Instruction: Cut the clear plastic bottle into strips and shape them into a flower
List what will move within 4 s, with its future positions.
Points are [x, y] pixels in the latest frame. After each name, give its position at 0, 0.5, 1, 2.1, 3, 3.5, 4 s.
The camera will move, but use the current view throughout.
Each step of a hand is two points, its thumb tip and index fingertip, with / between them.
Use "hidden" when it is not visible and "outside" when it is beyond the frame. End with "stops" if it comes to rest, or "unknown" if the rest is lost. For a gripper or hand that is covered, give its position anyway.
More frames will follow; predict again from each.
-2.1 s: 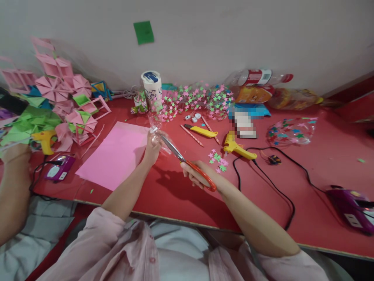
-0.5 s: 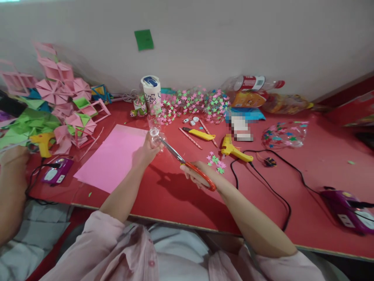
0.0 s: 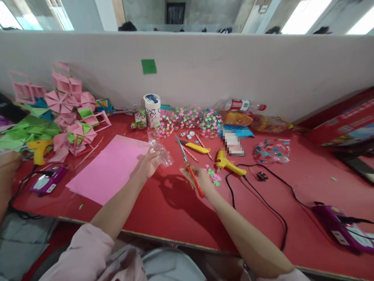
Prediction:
clear plastic bottle top cut into strips: [160, 152] [169, 161] [173, 155] [154, 147] stops
red-handled scissors: [189, 166] [179, 168] [192, 164] [184, 178] stops
left hand: [160, 152]/[159, 146] [171, 158]/[171, 152] [175, 152]/[171, 149] [161, 144]/[154, 142] [160, 144]/[154, 142] [160, 144]/[152, 141] [159, 144]/[152, 141]
right hand: [178, 168]/[188, 177] [179, 174]/[183, 175] [181, 164]/[187, 170] [176, 181]/[185, 191] stops

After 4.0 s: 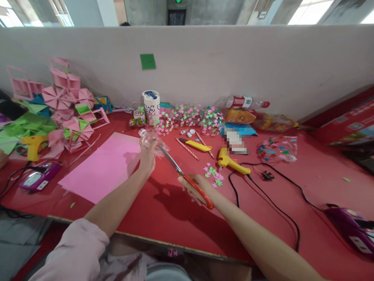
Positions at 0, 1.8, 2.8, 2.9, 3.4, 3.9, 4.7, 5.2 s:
clear plastic bottle top cut into strips: [153, 142] [161, 149] [162, 149] [162, 149] [162, 147] [161, 146] [171, 153] [177, 160]
red-handled scissors: [184, 175] [186, 174] [187, 174] [188, 174] [190, 172] [190, 173] [198, 164] [194, 167]
left hand: [157, 140]/[150, 137] [166, 148]/[160, 143] [168, 151]/[159, 141] [167, 150]/[159, 141] [169, 151]/[162, 140] [168, 151]/[162, 142] [171, 149]/[170, 146] [179, 155]/[176, 149]
right hand: [173, 177]/[185, 189] [175, 173]/[185, 188] [175, 173]/[187, 188] [176, 173]/[188, 188] [178, 172]/[189, 186] [177, 173]/[193, 187] [183, 166]/[196, 172] [186, 171]/[195, 171]

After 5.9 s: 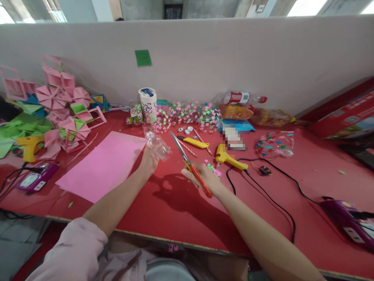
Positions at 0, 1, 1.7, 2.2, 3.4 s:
clear plastic bottle top cut into strips: [158, 146] [152, 144] [151, 142] [153, 141] [154, 142]
red-handled scissors: [189, 165] [183, 173] stops
left hand: [163, 143]/[159, 140] [157, 139]/[151, 137] [154, 138]/[147, 135] [157, 140]/[151, 135] [159, 141]/[150, 132]
right hand: [178, 169]/[191, 174] [172, 175]/[183, 187] stops

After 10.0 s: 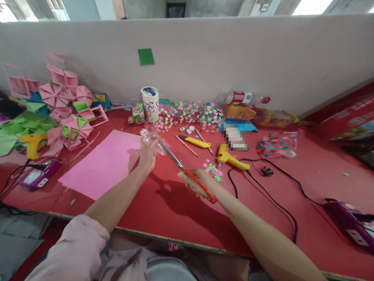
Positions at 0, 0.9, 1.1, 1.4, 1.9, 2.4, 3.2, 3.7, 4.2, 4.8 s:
clear plastic bottle top cut into strips: [153, 141] [154, 141] [154, 141] [157, 143] [158, 143] [158, 144] [160, 144] stops
red-handled scissors: [185, 170] [184, 170] [184, 170] [185, 171] [185, 170] [185, 170] [186, 170] [187, 168] [188, 168] [192, 165]
left hand: [158, 139]/[153, 135] [160, 141]/[154, 135] [161, 142]/[155, 135] [164, 144]/[157, 137] [164, 144]/[158, 137] [164, 144]/[158, 138] [166, 145]/[160, 136] [168, 148]/[162, 138] [169, 149]/[163, 139] [164, 143]/[160, 136]
right hand: [172, 172]/[188, 184] [173, 172]/[186, 184] [174, 173]/[184, 184] [175, 170]/[185, 183] [174, 172]/[183, 184] [174, 171]/[185, 185] [175, 171]/[187, 184] [176, 169]/[187, 183] [174, 170]/[189, 183] [178, 166]/[190, 176]

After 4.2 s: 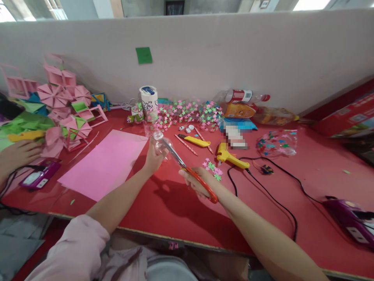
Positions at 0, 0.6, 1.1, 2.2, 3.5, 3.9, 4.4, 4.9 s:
clear plastic bottle top cut into strips: [160, 143] [161, 143] [156, 145] [151, 142] [152, 141] [151, 140] [152, 141] [154, 141]
red-handled scissors: [187, 168] [191, 164] [181, 175] [184, 169] stops
left hand: [168, 149]/[162, 138] [163, 142]/[159, 136] [155, 136]/[158, 138] [156, 137]/[152, 137] [159, 136]/[154, 135] stops
right hand: [174, 170]/[189, 182] [177, 165]/[189, 175] [170, 181]/[191, 182] [173, 177]/[191, 182] [172, 173]/[183, 184] stops

